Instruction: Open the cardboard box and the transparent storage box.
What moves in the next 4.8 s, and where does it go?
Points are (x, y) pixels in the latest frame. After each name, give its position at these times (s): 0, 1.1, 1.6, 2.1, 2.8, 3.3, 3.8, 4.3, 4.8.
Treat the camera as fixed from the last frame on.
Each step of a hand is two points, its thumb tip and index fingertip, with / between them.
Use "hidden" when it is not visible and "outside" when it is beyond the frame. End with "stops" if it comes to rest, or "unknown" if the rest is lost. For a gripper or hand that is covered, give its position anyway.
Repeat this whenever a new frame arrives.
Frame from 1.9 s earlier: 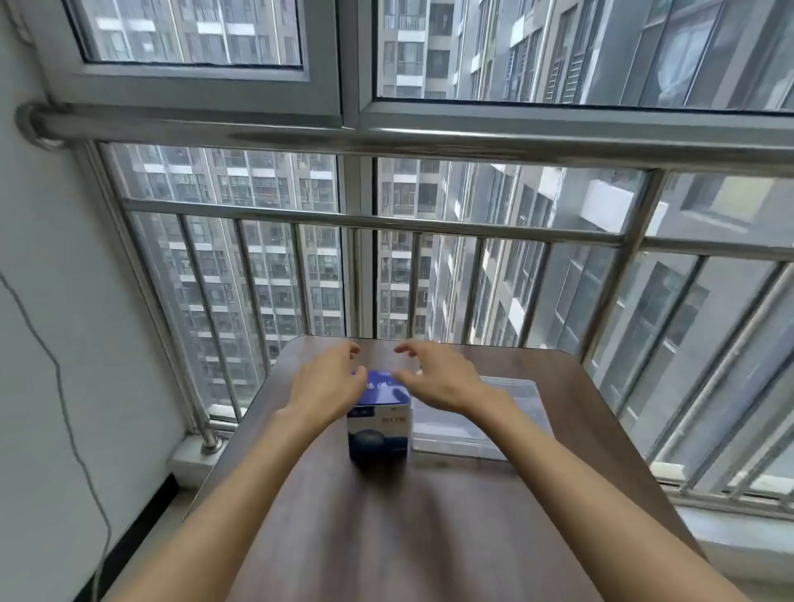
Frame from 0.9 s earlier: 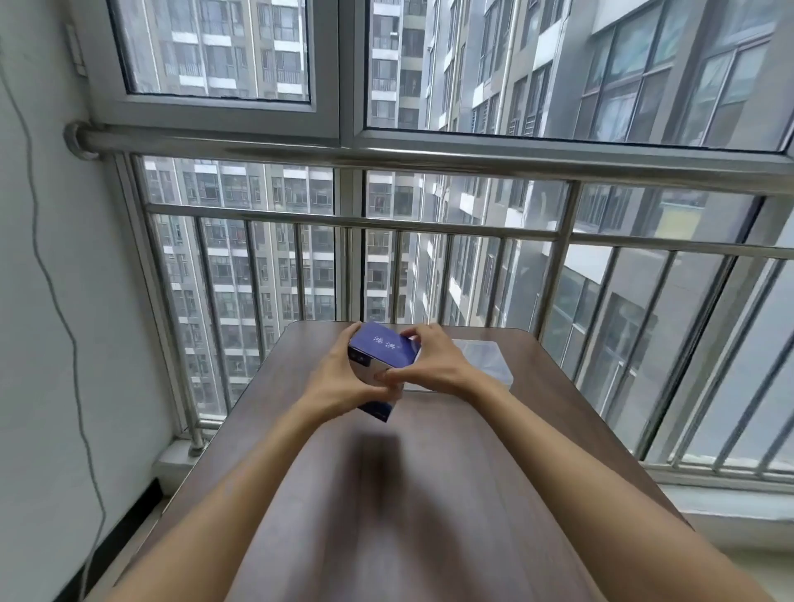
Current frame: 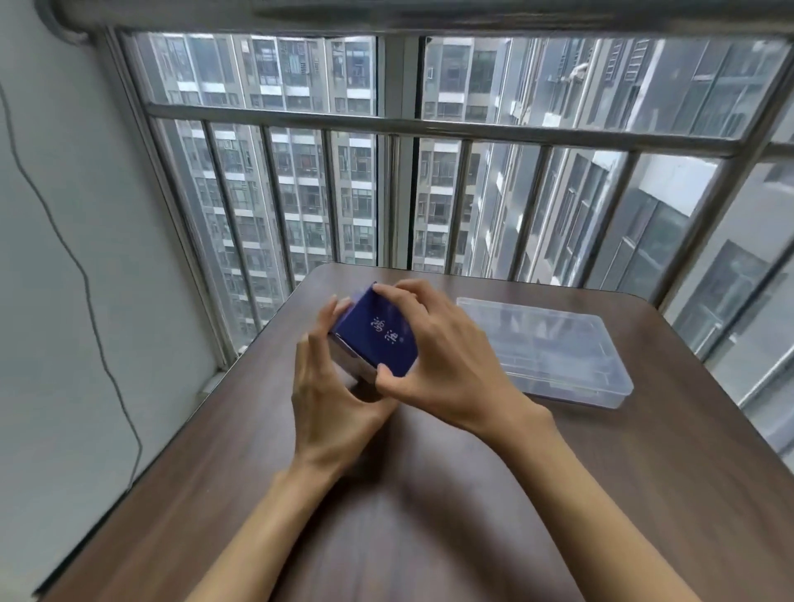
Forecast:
blue and white cardboard band-aid box: (375, 338) (376, 367) stops
transparent plastic storage box: (541, 351) (541, 351) (541, 351) (541, 351) (541, 351) (534, 364) (535, 367) (562, 376) (566, 403)
left hand: (397, 374)/(342, 297) (384, 350)/(348, 307) (316, 317)/(321, 308) (288, 293)/(269, 278) (509, 399)/(515, 348) (465, 383)/(473, 367) (489, 394)/(493, 379) (492, 398)/(485, 384) (497, 416)/(479, 425)
right hand: (379, 366)/(376, 287) (406, 301)/(404, 309) (434, 289)/(418, 310) (466, 321)/(455, 299) (601, 377)/(585, 416) (588, 384)/(578, 414) (596, 382)/(599, 413) (636, 351)/(626, 381) (669, 262)/(618, 285)

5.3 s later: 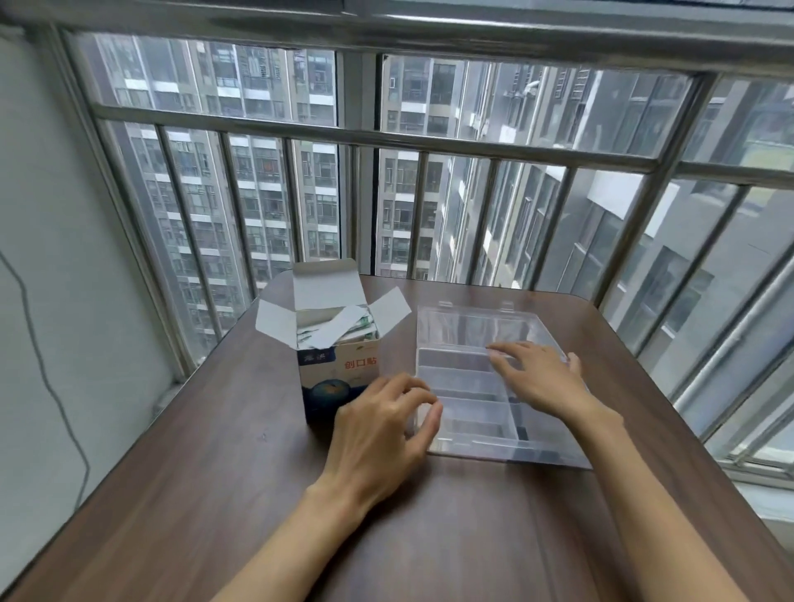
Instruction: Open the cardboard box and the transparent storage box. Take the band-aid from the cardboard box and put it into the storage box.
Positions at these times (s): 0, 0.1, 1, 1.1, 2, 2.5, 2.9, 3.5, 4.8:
transparent plastic storage box: (499, 400) (495, 400) (495, 400) (495, 400) (495, 400) (511, 413) (520, 432) stops
bunch of wrapped band-aids: hidden hidden hidden (330, 317) (378, 230) (482, 334) (470, 331) (467, 348) (426, 321)
left hand: (441, 401)/(435, 406) (439, 386)/(436, 378) (347, 378)/(325, 324) (348, 377)/(323, 323) (331, 354)/(278, 301) (444, 389)/(446, 353) (447, 328)/(449, 348) (462, 330)/(464, 331) (415, 304)/(418, 301)
right hand: (491, 347)/(485, 343) (490, 349)/(485, 346) (344, 326)/(349, 330) (337, 318)/(362, 330) (389, 246)/(381, 239) (482, 341)/(469, 347) (474, 336)/(466, 340) (475, 338)/(454, 344) (463, 387)/(444, 384)

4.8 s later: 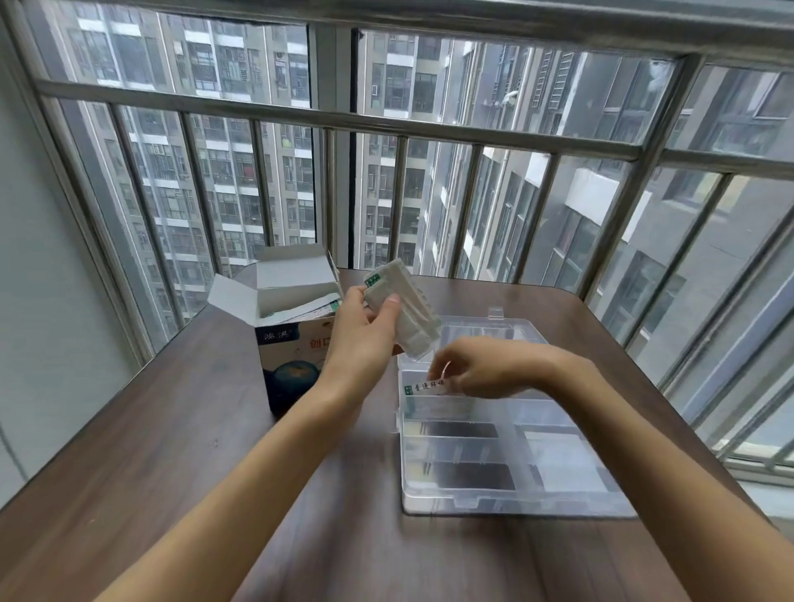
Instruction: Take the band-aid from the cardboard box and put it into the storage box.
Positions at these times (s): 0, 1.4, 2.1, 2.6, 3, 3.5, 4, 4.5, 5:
bunch of wrapped band-aids: (403, 308) (446, 333) (441, 333) (415, 328) (412, 308) (416, 305) (444, 322) (462, 371) (446, 333)
single wrapped band-aid: (432, 389) (444, 407) (444, 407) (444, 407) (444, 407) hidden hidden hidden hidden
single wrapped band-aid: hidden hidden hidden (485, 324) (442, 383) (450, 402) stops
left hand: (391, 289)/(394, 286) (425, 320)/(432, 312) (428, 315)/(434, 308) (407, 301)/(417, 294) (389, 284)/(405, 281) (391, 284)/(404, 274) (435, 303)/(435, 322) (452, 355)/(451, 363) (419, 330)/(435, 334)
right hand: (444, 381)/(424, 379) (464, 314)/(449, 315) (450, 305)/(439, 306) (480, 315)/(470, 317) (434, 379)/(430, 376) (443, 360)/(446, 360) (458, 324)/(427, 295) (461, 368)/(429, 326) (440, 366)/(433, 323)

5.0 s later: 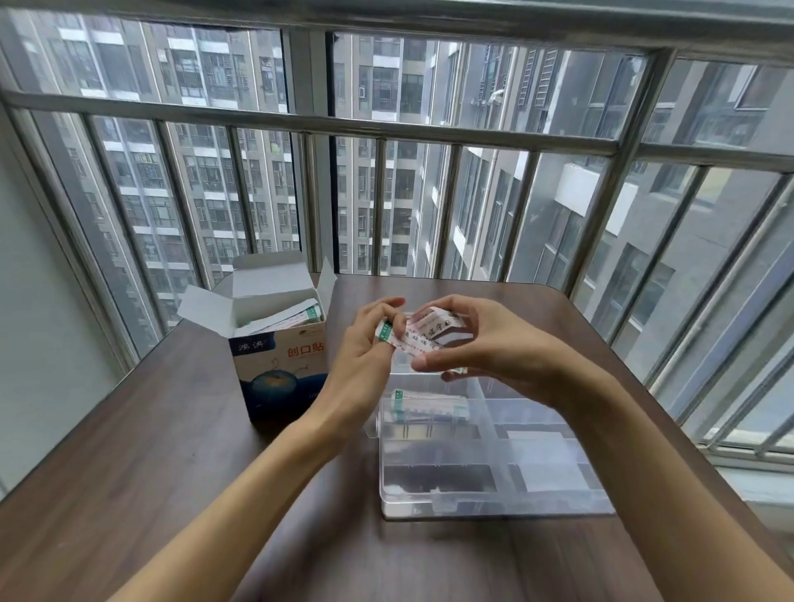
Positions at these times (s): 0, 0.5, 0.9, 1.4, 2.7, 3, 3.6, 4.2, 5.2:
blue and white cardboard band-aid box: (280, 360) (280, 360) (280, 360) (280, 360) (280, 360) (280, 360) (286, 338) stops
bunch of wrapped band-aids: (422, 336) (423, 347) (422, 378) (421, 404) (430, 404) stops
bunch of wrapped band-aids: hidden hidden hidden hidden hidden (280, 321) (287, 299) (324, 216) (428, 355)
left hand: (398, 333)/(411, 337) (412, 336)/(421, 342) (416, 361)/(421, 351) (414, 394)/(410, 367) (339, 282)/(341, 282) (264, 320)/(276, 320) (281, 308)/(267, 266) (271, 266)/(250, 226) (420, 338)/(423, 322)
right hand: (416, 369)/(411, 326) (420, 360)/(409, 341) (429, 374)/(423, 366) (433, 391)/(420, 391) (351, 278)/(347, 276) (287, 324)/(274, 313) (298, 290)/(291, 295) (344, 229)/(326, 220) (440, 313)/(431, 294)

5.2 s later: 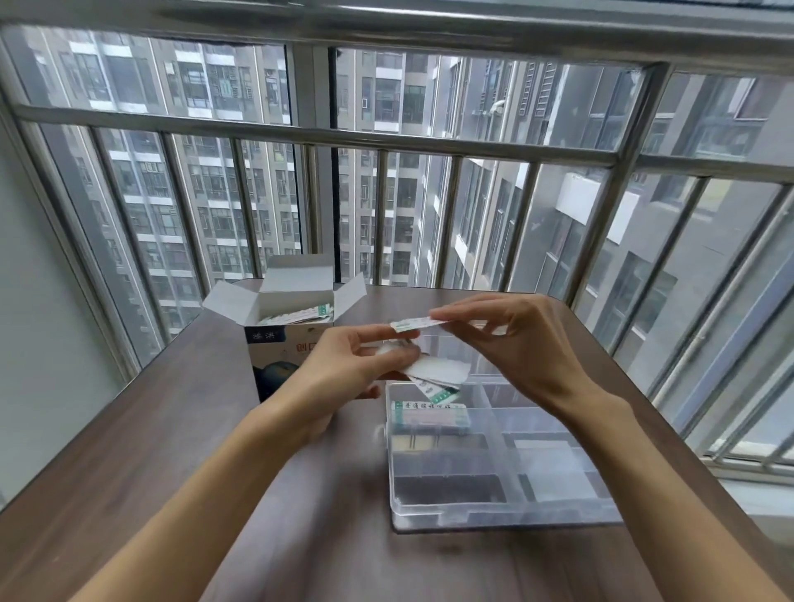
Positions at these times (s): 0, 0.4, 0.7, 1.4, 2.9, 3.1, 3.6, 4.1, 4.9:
bunch of wrapped band-aids: (428, 366) (416, 352) (403, 377) (380, 347) (423, 325) (401, 322) (421, 347) (422, 396) (429, 415)
single wrapped band-aid: (419, 324) (417, 325) (426, 340) (426, 406) (430, 414) (430, 414) (430, 414) hidden hidden
left hand: (420, 349)/(422, 333) (409, 335)/(410, 324) (398, 349)/(393, 337) (376, 316)/(374, 302) (401, 332)/(406, 321) (370, 313)/(399, 314) (403, 342)/(404, 325) (414, 385)/(416, 375) (398, 387)/(413, 395)
right hand: (440, 324)/(431, 305) (446, 323)/(432, 302) (442, 383)/(420, 301) (422, 397)/(417, 393) (442, 301)/(438, 290) (421, 328)/(413, 307) (431, 346)/(418, 325) (433, 395)/(425, 391) (425, 402)/(416, 400)

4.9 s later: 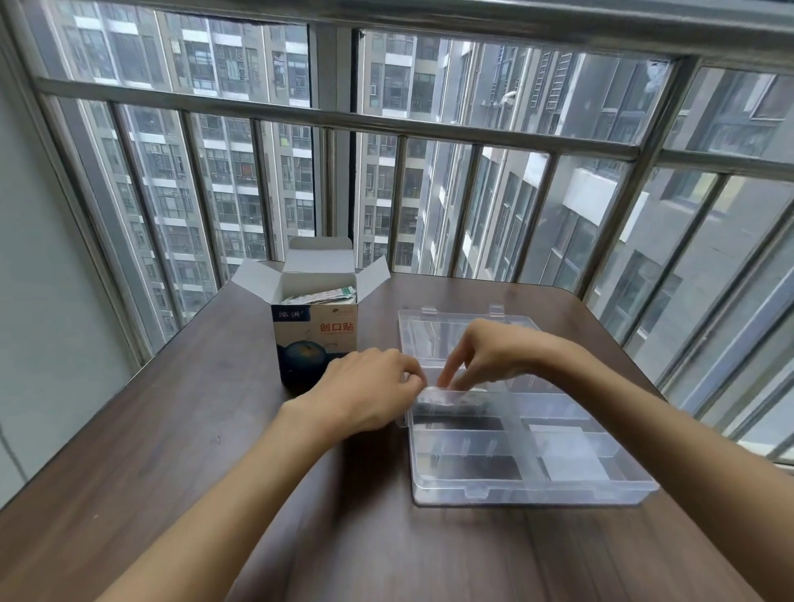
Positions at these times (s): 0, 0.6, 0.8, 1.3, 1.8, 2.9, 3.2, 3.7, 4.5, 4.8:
blue and white cardboard band-aid box: (315, 329) (315, 329) (315, 329) (315, 329) (315, 329) (328, 335) (334, 322) stops
bunch of wrapped band-aids: hidden hidden hidden hidden hidden (321, 275) (372, 243) (427, 338) (457, 327) (462, 332)
left hand: (418, 370)/(430, 379) (449, 377)/(429, 383) (449, 376)/(426, 380) (449, 377)/(427, 381) (280, 263)/(286, 244) (311, 309)/(292, 271) (327, 268)/(297, 246) (427, 330)/(441, 339) (438, 318)/(447, 324) (439, 318)/(453, 323)
right hand: (442, 386)/(433, 384) (477, 372)/(498, 375) (476, 375)/(491, 385) (485, 388)/(501, 390) (334, 262)/(321, 264) (333, 261)/(333, 267) (391, 250)/(372, 241) (442, 336)/(423, 318) (471, 335)/(462, 302) (475, 337)/(470, 305)

